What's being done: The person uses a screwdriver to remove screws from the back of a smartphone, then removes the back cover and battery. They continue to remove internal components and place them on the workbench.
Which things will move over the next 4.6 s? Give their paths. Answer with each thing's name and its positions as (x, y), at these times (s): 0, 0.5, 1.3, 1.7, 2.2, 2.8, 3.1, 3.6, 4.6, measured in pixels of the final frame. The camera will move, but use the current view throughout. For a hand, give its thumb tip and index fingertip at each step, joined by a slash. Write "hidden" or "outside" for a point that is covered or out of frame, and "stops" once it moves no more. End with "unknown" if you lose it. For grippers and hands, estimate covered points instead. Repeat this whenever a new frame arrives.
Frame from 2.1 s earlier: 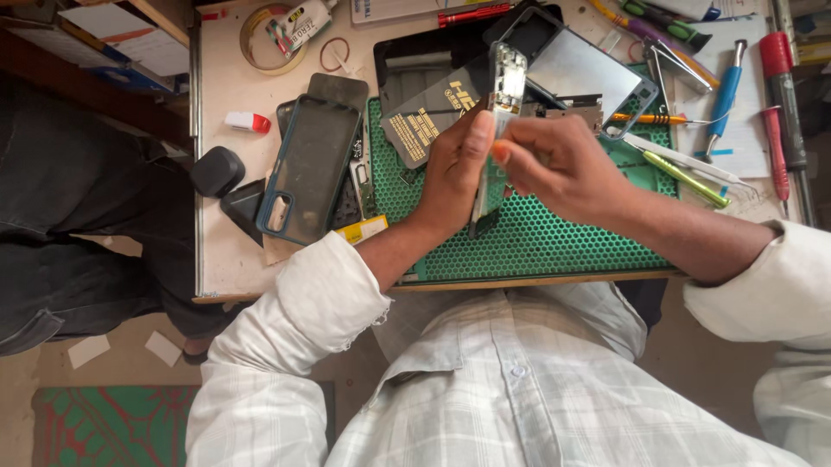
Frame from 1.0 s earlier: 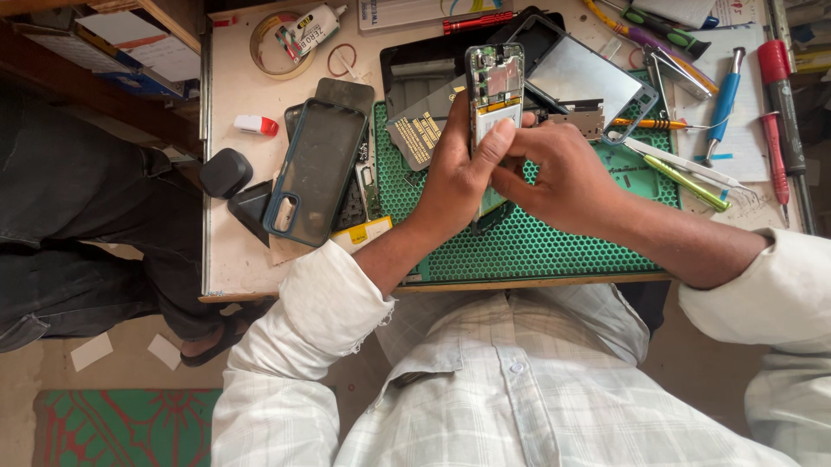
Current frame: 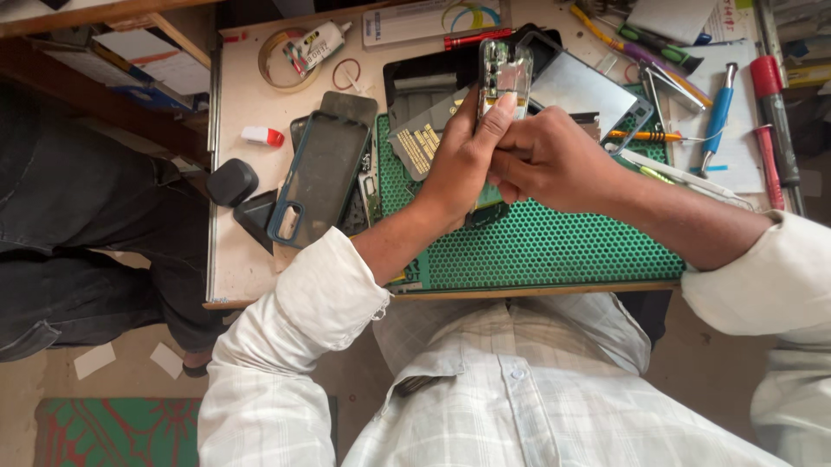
opened smartphone chassis: (499, 125) (492, 145) (490, 155) (491, 154) (508, 193) (506, 290) (500, 293) (499, 303) (491, 299)
silver Vivo battery with green tab: (501, 127) (497, 153) (494, 170) (495, 171) (503, 232) (513, 308) (506, 310) (506, 320) (523, 335)
left hand: (500, 103)/(517, 96) (473, 120)/(490, 154) (472, 130)/(487, 166) (474, 134)/(493, 166) (494, 222)/(519, 176) (425, 302)/(470, 320) (393, 314)/(467, 360) (488, 280)/(528, 272) (467, 287)/(490, 300)
right hand: (488, 165)/(499, 183) (473, 180)/(481, 185) (477, 184)/(494, 203) (478, 176)/(495, 203) (500, 273)/(497, 275) (497, 364)/(514, 367) (497, 354)/(523, 361) (503, 352)/(537, 355) (551, 357)/(564, 362)

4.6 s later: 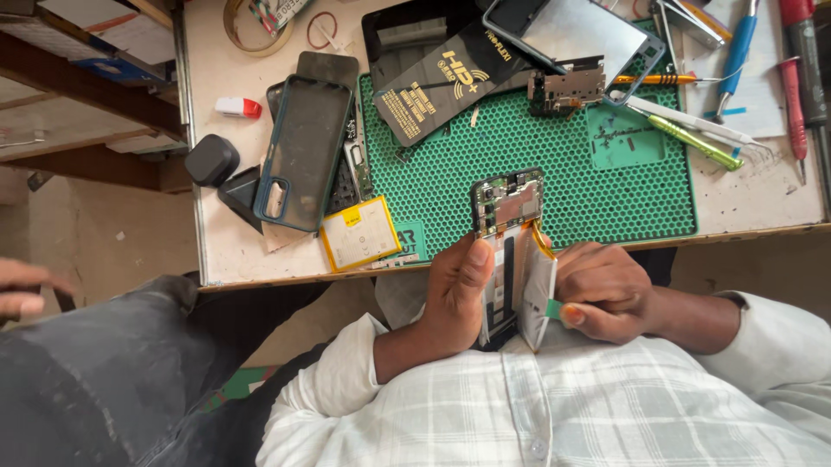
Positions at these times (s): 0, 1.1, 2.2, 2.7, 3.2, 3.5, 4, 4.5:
opened smartphone chassis: (506, 257) (479, 118) (416, 128) (468, 162) (466, 175) stops
silver Vivo battery with green tab: (538, 291) (542, 112) outside (611, 73) (547, 96) (549, 93) (523, 88) (523, 87)
black HD+ screen protector packet: (449, 80) (449, 80) (449, 80) (438, 67) (437, 40) stops
left hand: (480, 246)/(503, 257) (464, 99)/(474, 71) (435, 108)/(426, 67) (488, 167)/(489, 97) (546, 133)/(538, 34) (537, 112)/(532, 39) (516, 76)/(507, 68) (514, 66)/(510, 59)
right hand: (568, 310)/(580, 314) (551, 130)/(554, 48) (714, 23)/outside (578, 89)/(572, 57) (545, 84)/(539, 61) (532, 104)/(548, 44) (530, 154)/(560, 103) (536, 127)/(549, 88)

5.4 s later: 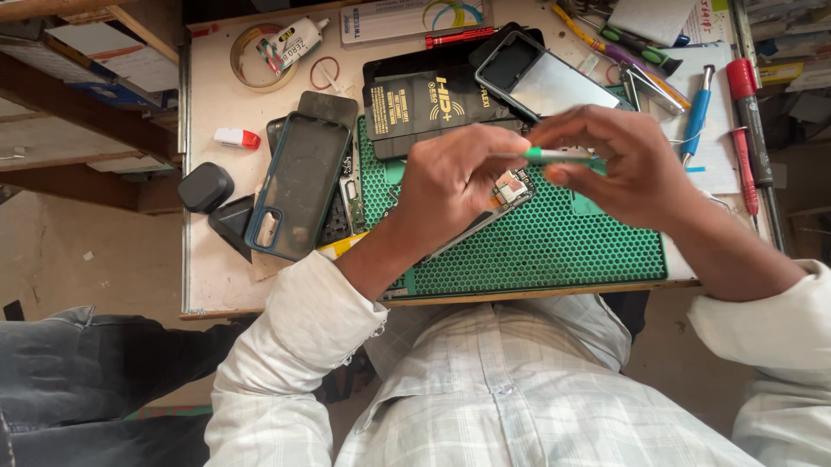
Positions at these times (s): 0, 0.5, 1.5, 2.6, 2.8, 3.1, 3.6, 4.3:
opened smartphone chassis: (475, 215) (475, 215) (475, 215) (503, 178) (504, 179) (542, 148) (611, 166) (582, 202)
silver Vivo battery with green tab: (552, 156) (572, 111) (581, 114) (711, 76) (767, 56) stops
left hand: (524, 162)/(524, 143) (532, 162)/(488, 64) (531, 141)/(522, 117) (498, 231)/(479, 140) (491, 227)/(476, 141) (521, 209)/(494, 111) (559, 187)/(546, 159) (539, 217)/(512, 185)
right hand: (540, 176)/(541, 137) (551, 161)/(576, 74) (548, 150)/(554, 103) (684, 124)/(738, 68) (683, 127)/(740, 73) (628, 181)/(666, 109) (582, 184)/(596, 140) (601, 209)/(656, 147)

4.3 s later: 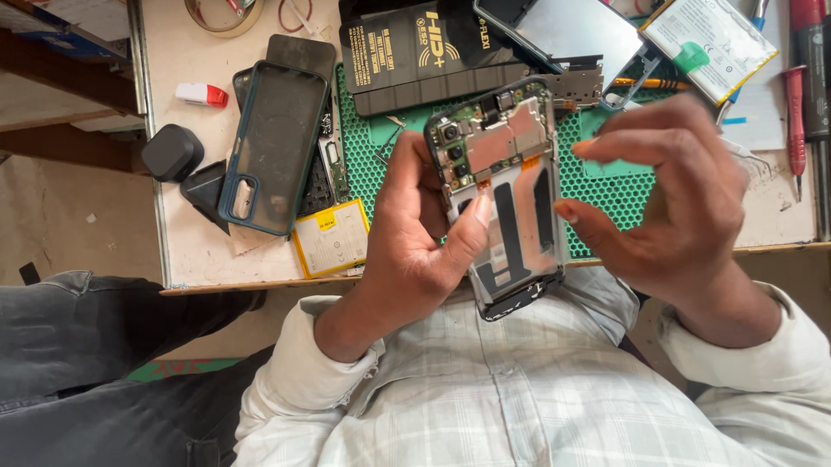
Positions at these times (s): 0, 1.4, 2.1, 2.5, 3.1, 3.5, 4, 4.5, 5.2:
opened smartphone chassis: (501, 201) (521, 219) (551, 183) (633, 42) outside hidden hidden hidden hidden
left hand: (487, 204)/(462, 171) (510, 231)/(483, 186) (537, 169)/(508, 130) (610, 15)/outside outside outside outside outside outside
right hand: (547, 194)/(598, 134) (541, 187)/(569, 163) (531, 144)/(548, 134) (626, 8)/outside outside unknown

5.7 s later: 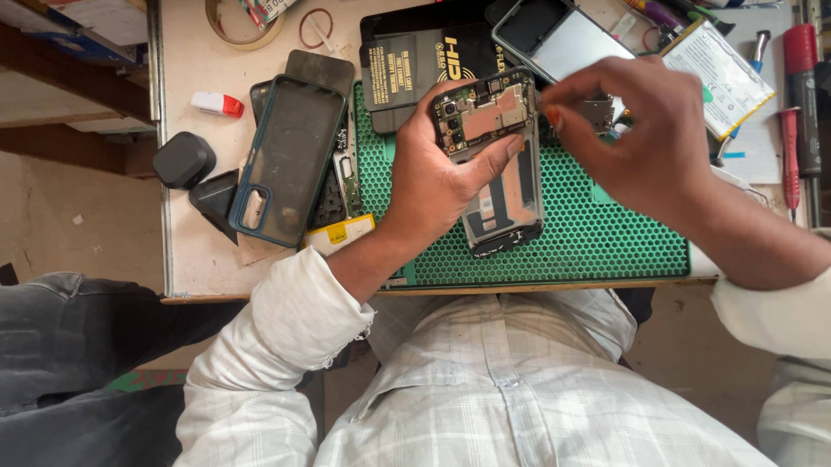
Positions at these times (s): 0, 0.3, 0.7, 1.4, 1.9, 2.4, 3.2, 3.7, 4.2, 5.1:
opened smartphone chassis: (493, 166) (493, 168) (499, 168) (494, 166) (494, 167) (496, 167) (488, 171) (492, 195) (498, 204) (499, 205)
left hand: (518, 145)/(486, 92) (519, 146)/(484, 87) (526, 147)/(489, 95) (521, 143)/(483, 90) (520, 147)/(483, 90) (522, 147)/(479, 90) (514, 150)/(479, 94) (522, 171)/(501, 111) (517, 182)/(496, 117) (517, 182)/(506, 116)
right hand: (556, 121)/(558, 103) (535, 98)/(542, 87) (535, 111)/(546, 104) (536, 120)/(527, 93) (534, 120)/(553, 119) (543, 129)/(560, 123) (548, 131)/(549, 83) (537, 166)/(513, 97) (522, 162)/(504, 107) (536, 170)/(525, 113)

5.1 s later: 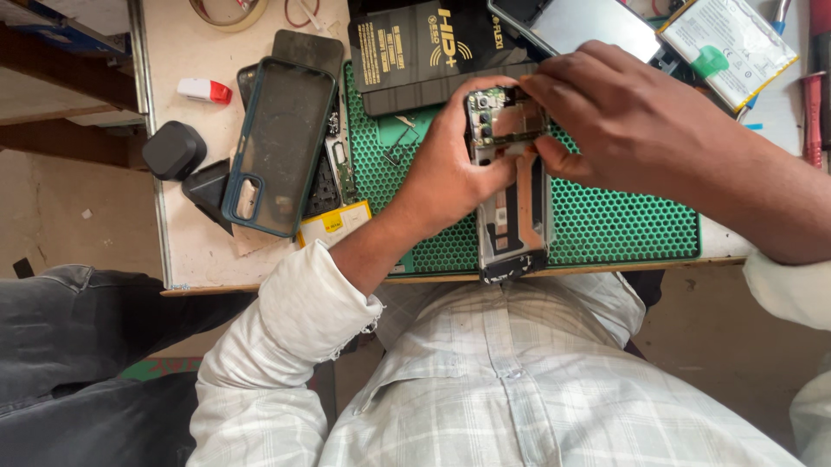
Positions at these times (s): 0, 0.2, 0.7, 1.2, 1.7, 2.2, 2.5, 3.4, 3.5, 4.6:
opened smartphone chassis: (508, 184) (514, 183) (511, 185) (503, 188) (509, 188) (506, 166) (503, 175) (522, 168) (530, 167) (538, 136)
left hand: (526, 158)/(513, 89) (537, 149)/(522, 88) (523, 160)/(530, 68) (523, 159)/(524, 83) (525, 162)/(525, 79) (534, 162)/(512, 58) (513, 137)/(514, 60) (546, 173)/(517, 53) (562, 192)/(519, 48) (514, 131)/(474, 78)
right hand: (546, 145)/(534, 83) (549, 150)/(542, 70) (543, 148)/(534, 80) (541, 138)/(532, 93) (538, 150)/(532, 81) (541, 162)/(534, 54) (545, 171)/(525, 59) (549, 154)/(536, 57) (550, 153)/(538, 59) (580, 202)/(535, 113)

